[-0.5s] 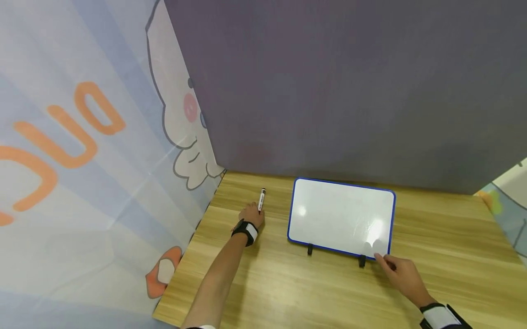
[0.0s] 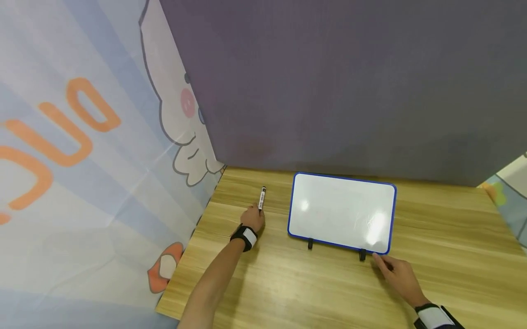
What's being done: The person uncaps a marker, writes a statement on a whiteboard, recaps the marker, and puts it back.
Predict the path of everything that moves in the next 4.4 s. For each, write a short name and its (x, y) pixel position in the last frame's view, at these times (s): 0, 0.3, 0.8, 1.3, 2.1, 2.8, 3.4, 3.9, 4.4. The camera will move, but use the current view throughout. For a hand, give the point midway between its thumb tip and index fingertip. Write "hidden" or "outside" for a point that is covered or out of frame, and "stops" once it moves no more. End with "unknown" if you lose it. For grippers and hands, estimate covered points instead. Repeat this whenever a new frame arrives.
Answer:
white marker with black end: (262, 198) (267, 207) (277, 223) (326, 225) (353, 232) (343, 229) (339, 232) (395, 239) (377, 235)
black marker cap: (260, 211) (262, 221) (266, 243) (308, 242) (344, 231) (337, 227) (332, 232) (274, 206) (274, 210)
left hand: (259, 214) (262, 225) (273, 243) (317, 247) (351, 238) (337, 236) (330, 239) (275, 215) (272, 215)
right hand: (380, 262) (378, 263) (368, 261) (346, 235) (352, 236) (343, 236) (338, 240) (392, 248) (377, 242)

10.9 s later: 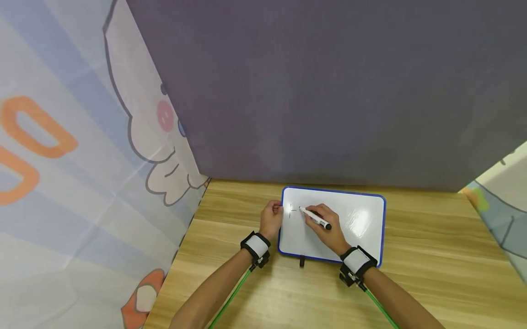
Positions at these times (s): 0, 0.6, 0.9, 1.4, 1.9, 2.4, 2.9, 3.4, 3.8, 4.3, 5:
white marker with black end: (316, 218) (315, 231) (321, 224) (318, 223) (321, 222) (319, 223) (329, 220) (327, 218) (326, 226) (332, 220) (330, 223)
right hand: (308, 217) (304, 229) (310, 221) (307, 221) (311, 220) (307, 221) (318, 218) (318, 216) (316, 224) (321, 218) (320, 221)

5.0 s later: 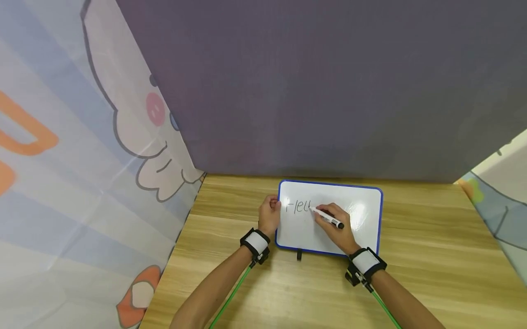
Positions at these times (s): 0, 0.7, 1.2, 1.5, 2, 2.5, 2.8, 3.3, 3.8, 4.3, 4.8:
white marker with black end: (328, 218) (333, 218) (331, 219) (334, 222) (331, 220) (344, 219) (342, 220) (343, 223) (346, 220) stops
right hand: (317, 216) (323, 215) (321, 217) (323, 220) (321, 217) (335, 217) (333, 217) (332, 220) (334, 216) (335, 220) (338, 216)

